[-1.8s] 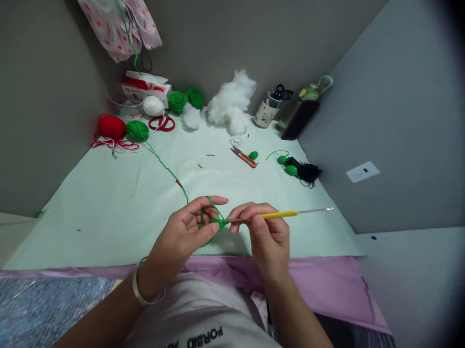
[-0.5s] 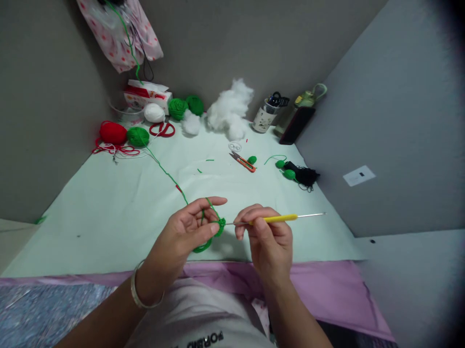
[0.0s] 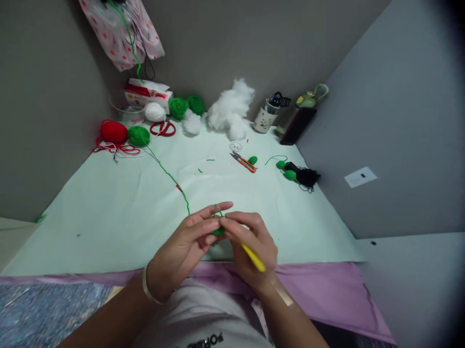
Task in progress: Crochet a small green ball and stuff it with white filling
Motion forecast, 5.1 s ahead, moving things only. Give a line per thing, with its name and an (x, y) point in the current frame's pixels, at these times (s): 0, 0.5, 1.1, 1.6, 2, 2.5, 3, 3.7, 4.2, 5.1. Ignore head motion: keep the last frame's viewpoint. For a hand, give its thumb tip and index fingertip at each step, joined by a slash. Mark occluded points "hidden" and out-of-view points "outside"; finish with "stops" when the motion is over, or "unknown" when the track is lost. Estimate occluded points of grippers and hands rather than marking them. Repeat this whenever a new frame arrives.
yellow-handled crochet hook: (253, 256) (266, 214) (266, 246) (268, 224) (260, 254) (266, 215) (269, 258) (273, 230) (253, 245) (269, 216)
left hand: (222, 216)/(227, 203) (224, 222)/(232, 210) (221, 223)/(224, 208) (223, 220)/(227, 202) (221, 217)/(228, 206) (224, 229)/(229, 210) (219, 229)/(225, 207) (223, 226)/(223, 202) (224, 223)/(221, 199) (222, 226)/(224, 209)
right hand: (232, 233)/(222, 222) (248, 212)/(239, 215) (236, 235)/(223, 227) (244, 221)/(233, 221) (231, 233)/(225, 222) (250, 215)/(238, 218) (237, 241)/(223, 234) (246, 226)/(235, 226) (228, 233)/(218, 224) (251, 215)/(238, 222)

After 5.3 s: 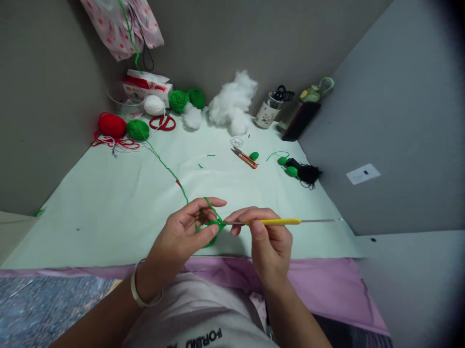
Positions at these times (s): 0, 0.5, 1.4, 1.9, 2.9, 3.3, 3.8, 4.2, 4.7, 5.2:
yellow-handled crochet hook: (278, 222) (272, 250) (277, 240) (269, 210) (278, 221) (239, 261) (267, 211) (273, 210) (259, 267) (270, 228)
left hand: (220, 225)/(224, 205) (220, 224)/(225, 208) (222, 211)/(227, 197) (224, 225)/(231, 209) (221, 217)/(224, 195) (223, 215)/(226, 194) (226, 223)/(233, 203) (223, 223)/(227, 203) (223, 223)/(220, 194) (226, 224)/(228, 198)
right hand: (251, 220)/(239, 222) (235, 234)/(224, 228) (244, 225)/(234, 218) (256, 207)/(244, 213) (255, 217)/(243, 218) (223, 233)/(213, 224) (246, 208)/(236, 210) (256, 210)/(241, 217) (226, 236)/(216, 230) (241, 221)/(229, 219)

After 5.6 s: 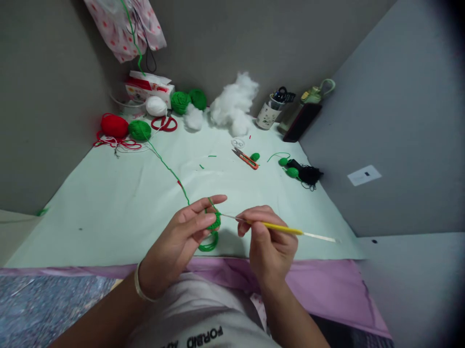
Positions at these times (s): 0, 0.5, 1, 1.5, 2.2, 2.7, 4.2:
yellow-handled crochet hook: (280, 228) (270, 209) (268, 265) (269, 229) (270, 218) (277, 219) (270, 216)
small green crochet piece with trailing yarn: (214, 220) (223, 228) (217, 223) (222, 228) (226, 228) (217, 225) (225, 225)
left hand: (221, 216)/(226, 199) (223, 223)/(230, 206) (221, 225)/(222, 196) (229, 222)/(230, 200) (227, 226)/(233, 206) (222, 226)/(226, 205) (224, 221)/(232, 208)
right hand: (251, 220)/(241, 218) (258, 207)/(245, 214) (232, 237)/(221, 229) (241, 222)/(232, 219) (250, 215)/(239, 216) (255, 217)/(242, 220) (250, 214)/(240, 214)

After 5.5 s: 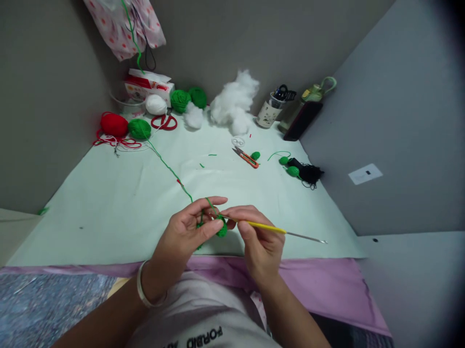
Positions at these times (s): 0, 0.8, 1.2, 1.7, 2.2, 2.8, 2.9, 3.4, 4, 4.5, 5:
yellow-handled crochet hook: (267, 227) (265, 219) (262, 216) (266, 206) (274, 219) (276, 218) (266, 225) (271, 220) (269, 209) (280, 230) (261, 247)
small green crochet piece with trailing yarn: (221, 227) (221, 225) (225, 228) (222, 224) (215, 221) (220, 225) (224, 227) (213, 218) (219, 226) (214, 221) (219, 223)
left hand: (226, 218)/(226, 201) (224, 218)/(228, 194) (227, 221)/(231, 200) (224, 223)/(226, 201) (216, 222)/(223, 204) (221, 216)/(224, 195) (226, 221)/(229, 198) (218, 210)/(221, 195) (223, 219)/(225, 204) (218, 211)/(221, 196) (222, 210)/(227, 197)
right hand: (236, 219)/(227, 214) (244, 214)/(233, 214) (243, 214)/(233, 216) (253, 204)/(241, 211) (252, 217)/(240, 217) (253, 216)/(241, 217) (243, 218)/(233, 218) (246, 216)/(237, 216) (254, 210)/(241, 215) (255, 221)/(242, 216) (235, 227)/(227, 217)

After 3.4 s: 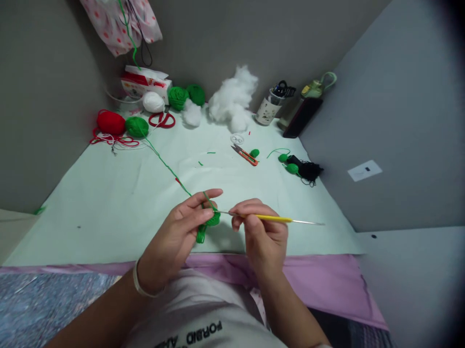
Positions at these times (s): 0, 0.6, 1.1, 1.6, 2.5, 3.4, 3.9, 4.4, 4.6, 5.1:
yellow-handled crochet hook: (271, 218) (269, 207) (280, 228) (260, 245) (275, 212) (279, 224) (256, 245) (261, 209) (265, 206) (276, 232)
small green crochet piece with trailing yarn: (213, 217) (219, 224) (214, 220) (218, 222) (217, 223) (214, 218) (214, 220) (220, 222) (219, 222) (215, 219)
left hand: (217, 209)/(221, 193) (222, 218)/(225, 202) (218, 210)/(221, 195) (221, 208)/(227, 195) (219, 217)/(222, 201) (217, 210)/(218, 192) (219, 210)/(224, 196) (220, 216)/(223, 200) (220, 217)/(223, 201) (216, 219)/(222, 204)
right hand: (246, 215)/(237, 215) (253, 208)/(240, 213) (255, 219)/(241, 214) (235, 226)/(226, 216) (255, 212)/(240, 214) (256, 217)/(242, 215) (231, 227)/(223, 215) (246, 207)/(235, 209) (251, 205)/(239, 209) (248, 224)/(235, 223)

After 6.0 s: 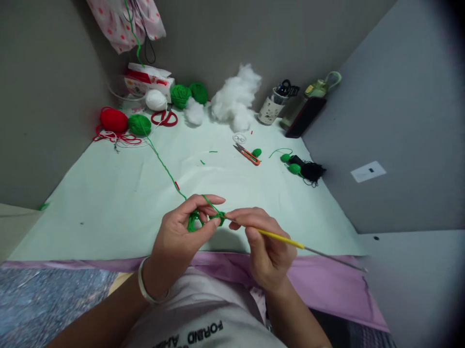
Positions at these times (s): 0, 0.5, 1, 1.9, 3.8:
yellow-handled crochet hook: (279, 238) (270, 261) (271, 231) (270, 223) (406, 201)
small green crochet piece with trailing yarn: (219, 218) (216, 211) (222, 217) (226, 222) (431, 212)
left hand: (219, 217)/(223, 205) (215, 212)/(217, 195) (223, 211)/(221, 190) (230, 216)/(229, 189) (116, 145)/(111, 144)
right hand: (247, 228)/(234, 223) (234, 238)/(224, 228) (243, 219)/(231, 216) (244, 215)/(235, 213) (379, 199)/(373, 230)

